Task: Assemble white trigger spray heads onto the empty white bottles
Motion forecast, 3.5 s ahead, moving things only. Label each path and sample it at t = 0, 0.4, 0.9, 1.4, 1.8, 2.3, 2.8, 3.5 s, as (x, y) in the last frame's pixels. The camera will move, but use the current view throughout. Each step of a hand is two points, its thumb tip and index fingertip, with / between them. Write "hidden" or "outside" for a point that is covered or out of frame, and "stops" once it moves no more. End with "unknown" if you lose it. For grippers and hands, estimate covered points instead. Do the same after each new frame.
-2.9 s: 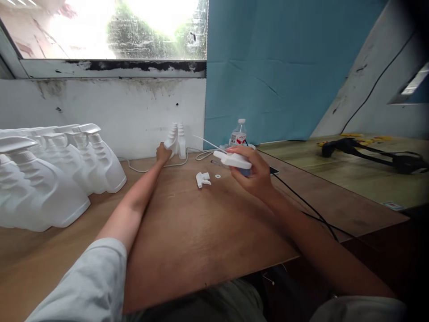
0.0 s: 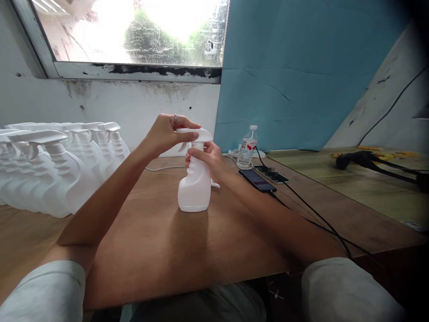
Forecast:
white plastic bottle: (195, 186) (195, 187) (194, 189) (193, 188) (195, 192) (132, 189) (66, 186) (60, 189)
white trigger spray head: (195, 137) (194, 138) (195, 139) (192, 138) (193, 141) (113, 140) (57, 143) hidden
left hand: (197, 136)/(199, 129) (194, 138)/(195, 134) (194, 139)/(193, 137) (194, 139)/(192, 136) (193, 141)/(193, 136) (114, 139)/(106, 136) (83, 134)/(70, 137) unknown
right hand: (193, 148)/(194, 146) (190, 149)/(192, 144) (189, 152)/(194, 147) (189, 153)/(188, 155) (183, 161)/(176, 159) (198, 173)/(189, 158) (231, 176)/(227, 177) (227, 183)/(223, 183)

